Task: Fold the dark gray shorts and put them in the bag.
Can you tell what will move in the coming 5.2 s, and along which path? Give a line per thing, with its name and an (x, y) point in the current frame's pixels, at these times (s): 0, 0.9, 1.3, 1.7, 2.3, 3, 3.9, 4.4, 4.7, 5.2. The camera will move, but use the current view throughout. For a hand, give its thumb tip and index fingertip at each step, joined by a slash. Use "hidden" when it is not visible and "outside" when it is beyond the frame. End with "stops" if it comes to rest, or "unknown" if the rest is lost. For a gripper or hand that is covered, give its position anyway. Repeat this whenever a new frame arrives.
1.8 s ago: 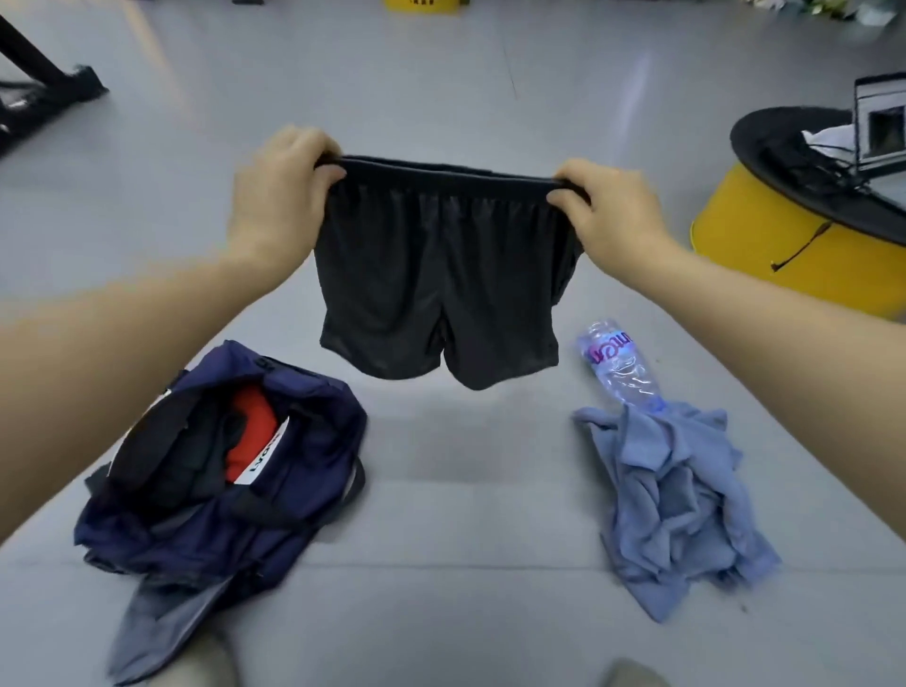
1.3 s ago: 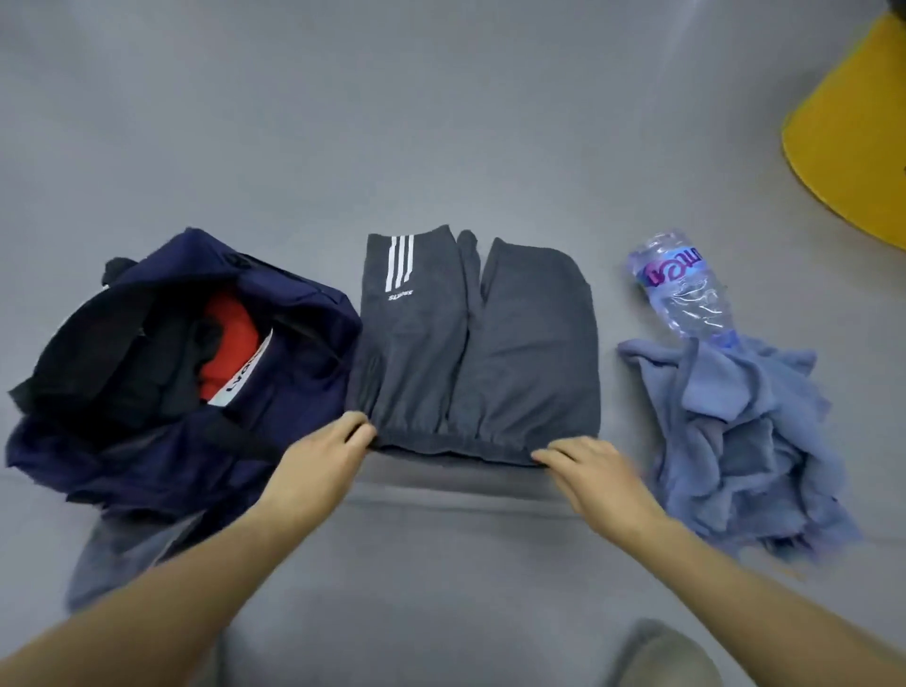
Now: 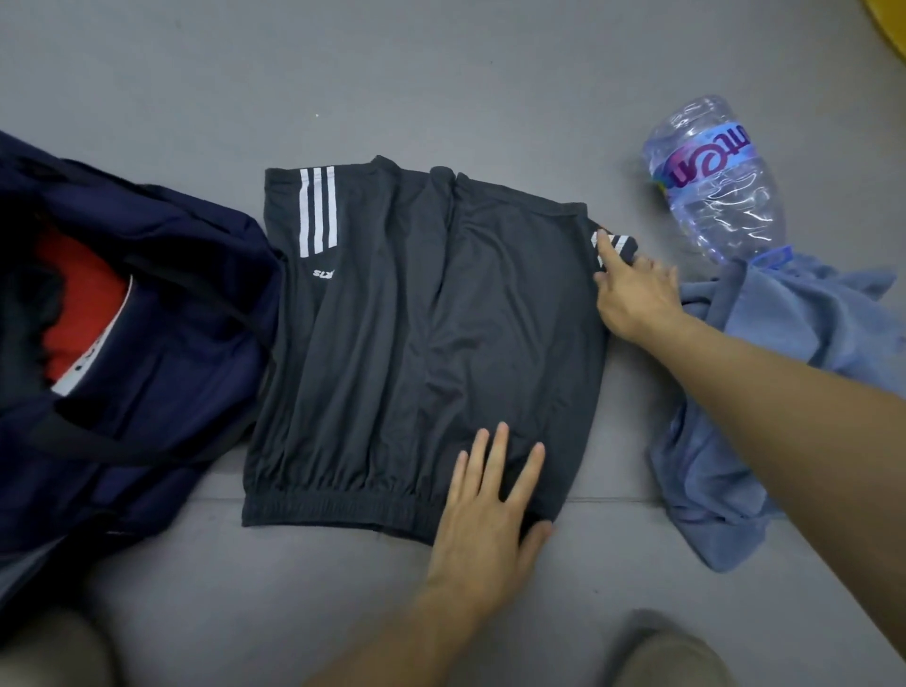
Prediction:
dark gray shorts: (429, 347) (376, 349) (349, 332) (333, 332) (353, 329) (400, 346) (393, 322) (388, 358) stops
left hand: (544, 519)/(535, 444) (396, 458)/(406, 402) (261, 436)/(274, 402) (261, 452)/(247, 405) (353, 479)/(353, 430) (308, 546)/(344, 473) (352, 515)/(386, 455) (353, 473)/(363, 439) (348, 475)/(371, 417) (366, 525)/(381, 449)
right hand: (603, 274)/(606, 237) (528, 116)/(511, 152) (304, 89)/(327, 131) (267, 246)/(290, 199) (383, 532)/(359, 463) (465, 555)/(434, 475) (445, 483)/(431, 458) (432, 487)/(426, 454) (477, 485)/(402, 446) (423, 511)/(414, 441)

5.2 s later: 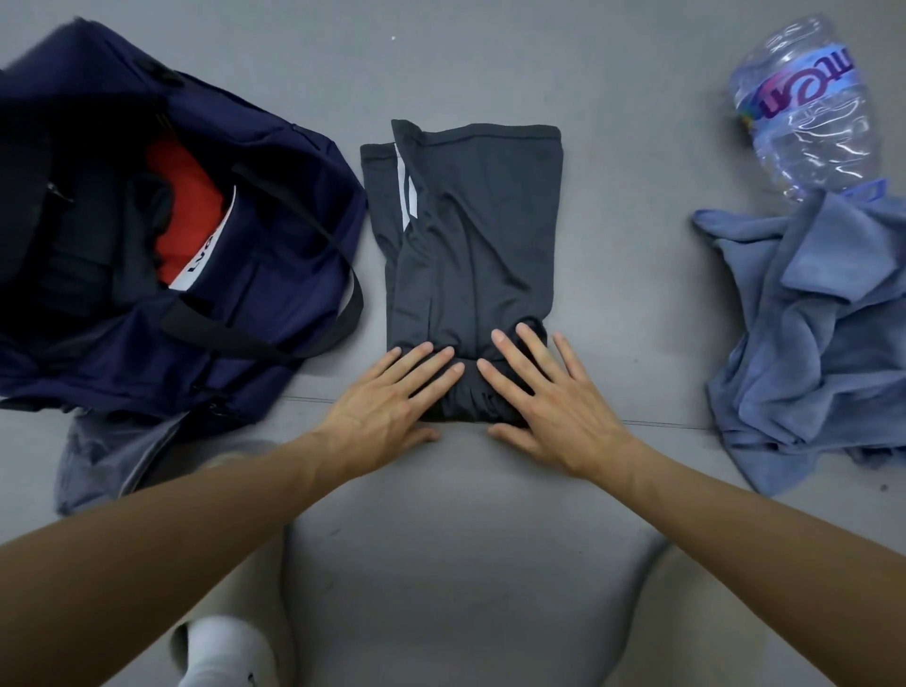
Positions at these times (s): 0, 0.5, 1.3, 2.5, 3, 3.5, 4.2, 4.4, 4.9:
dark gray shorts: (470, 272) (468, 279) (472, 301) (473, 324) (473, 332) (473, 348) (474, 359) (469, 357) (466, 373)
left hand: (437, 431)/(454, 364) (408, 401)/(448, 358) (424, 401)/(463, 366) (433, 359)/(434, 314) (429, 389)/(451, 321) (434, 345)/(415, 291) (431, 359)/(448, 289) (435, 333)/(425, 267) (426, 340)/(413, 298)
right hand: (492, 419)/(485, 357) (521, 408)/(474, 364) (496, 435)/(490, 355) (501, 396)/(483, 347) (509, 389)/(490, 330) (527, 371)/(495, 333) (509, 382)/(496, 340) (495, 374)/(483, 319) (492, 373)/(479, 325)

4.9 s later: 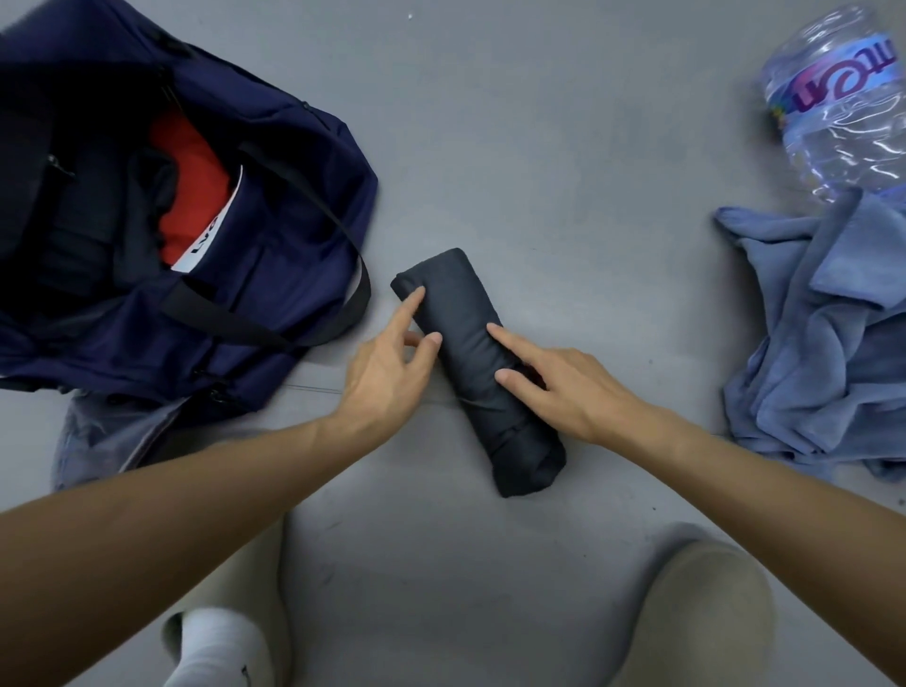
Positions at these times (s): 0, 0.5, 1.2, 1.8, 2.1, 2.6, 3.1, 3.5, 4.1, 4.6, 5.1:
dark gray shorts: (476, 368) (482, 371) (475, 358) (353, 201) (106, 127) outside (50, 222) (84, 221) (144, 253) (23, 239) (112, 249)
left hand: (436, 332)/(424, 288) (460, 336)/(468, 279) (478, 327)/(486, 271) (345, 158)/(336, 49) (75, 63)/outside outside (3, 151)/outside (80, 219)/(18, 129) (92, 386)/(72, 349) outside/(74, 399) outside/(56, 374)
right hand: (503, 368)/(491, 319) (487, 354)/(488, 281) (491, 338)/(489, 265) (380, 175)/(369, 53) (110, 88)/outside (6, 152)/outside (70, 187)/(50, 85) (83, 194)/(94, 115) (147, 227)/(145, 144) (9, 241)/(27, 140) (125, 293)/(106, 208)

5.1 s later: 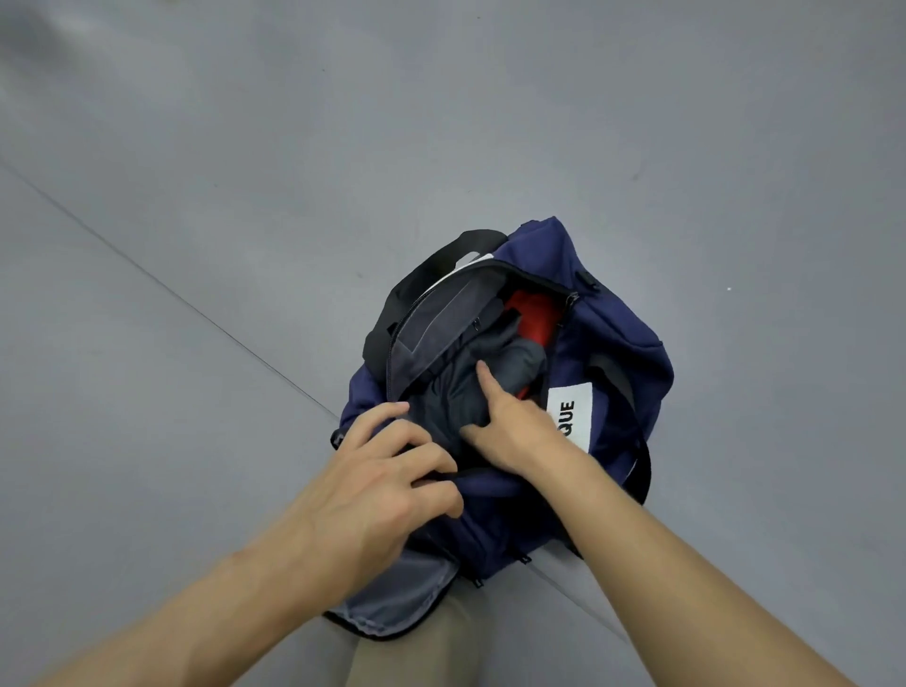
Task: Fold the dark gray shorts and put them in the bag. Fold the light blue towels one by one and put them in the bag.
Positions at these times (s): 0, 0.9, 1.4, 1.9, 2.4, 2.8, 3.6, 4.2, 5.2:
dark gray shorts: (474, 385) (462, 388) (497, 379) stops
left hand: (406, 483)/(447, 503) (412, 482)/(449, 501) (527, 490)/(518, 447) (812, 645)/(842, 529) outside outside unknown
right hand: (466, 423)/(482, 351) (451, 415)/(471, 334) (638, 513)/(613, 474) outside outside outside unknown

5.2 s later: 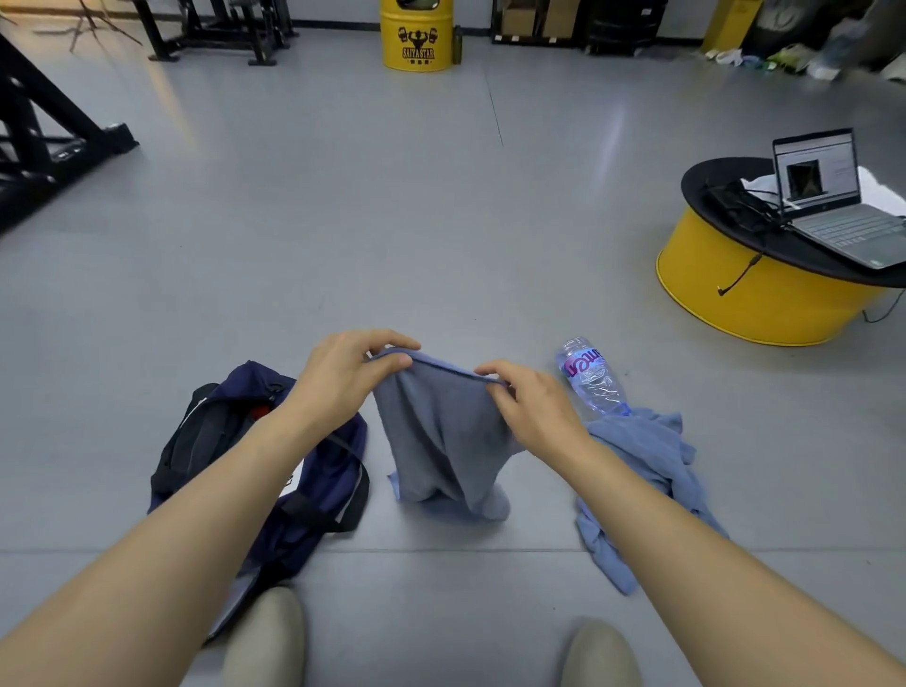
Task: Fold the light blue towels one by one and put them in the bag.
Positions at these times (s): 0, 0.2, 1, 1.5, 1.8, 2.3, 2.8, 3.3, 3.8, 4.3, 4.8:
light blue towel: (446, 432) (441, 429) (461, 230) (456, 376) (451, 444) (451, 445) (453, 463) (435, 495) (433, 479) stops
left hand: (406, 353)/(418, 349) (385, 341)/(391, 348) (328, 122)/(343, 114) (373, 403)/(387, 400) (384, 534)/(392, 532) (393, 505)/(398, 508) (391, 541)/(396, 542) (376, 470)/(378, 472) (375, 416)/(381, 416) (409, 525)/(413, 496) (414, 517)/(404, 488)
right hand: (499, 383)/(476, 374) (525, 406)/(499, 397) (581, 139)/(570, 125) (544, 409)/(532, 399) (506, 521)/(498, 517) (501, 517)/(497, 517) (506, 553)/(502, 553) (502, 475)/(498, 476) (471, 410)/(468, 412) (457, 528)/(453, 497) (478, 529)/(482, 502)

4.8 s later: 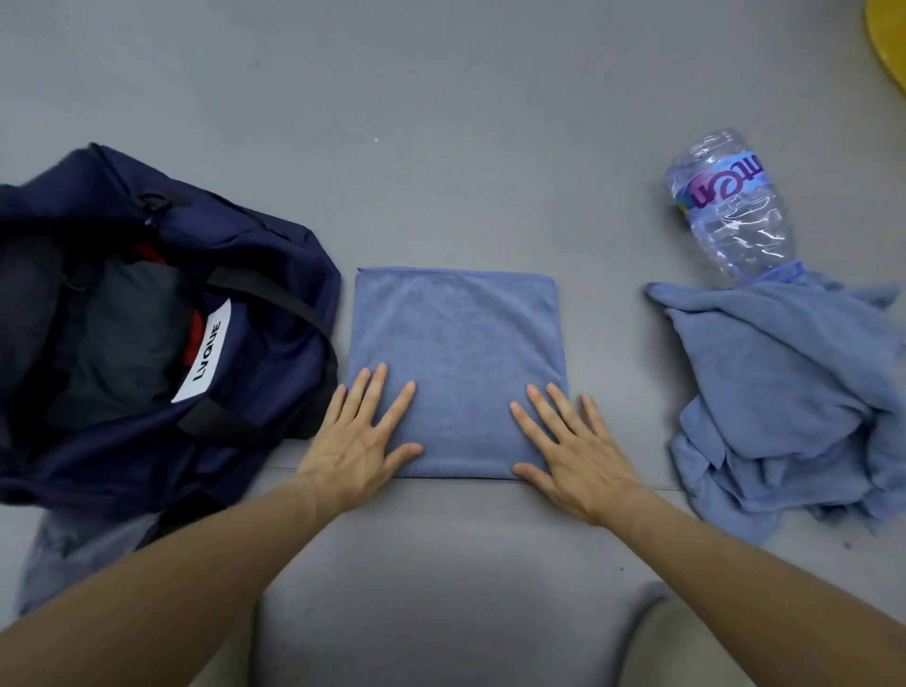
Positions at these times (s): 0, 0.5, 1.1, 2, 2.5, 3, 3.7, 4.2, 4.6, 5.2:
light blue towel: (457, 368) (457, 368) (458, 369) (454, 380) (455, 378) (452, 407) (455, 372) (452, 375) (452, 376) (457, 391)
left hand: (416, 435)/(402, 382) (372, 491)/(392, 430) (368, 431)/(380, 428) (356, 347)/(364, 308) (404, 422)/(402, 381) (444, 424)/(449, 381) (430, 504)/(444, 433) (407, 468)/(437, 447) (421, 436)/(408, 446) (406, 433)/(433, 401)
right hand: (517, 455)/(523, 408) (521, 491)/(509, 450) (515, 487)/(515, 442) (533, 339)/(524, 332) (521, 382)/(504, 347) (491, 510)/(472, 457) (498, 475)/(482, 455) (473, 464)/(478, 451) (483, 444)/(480, 428) (470, 493)/(461, 423)

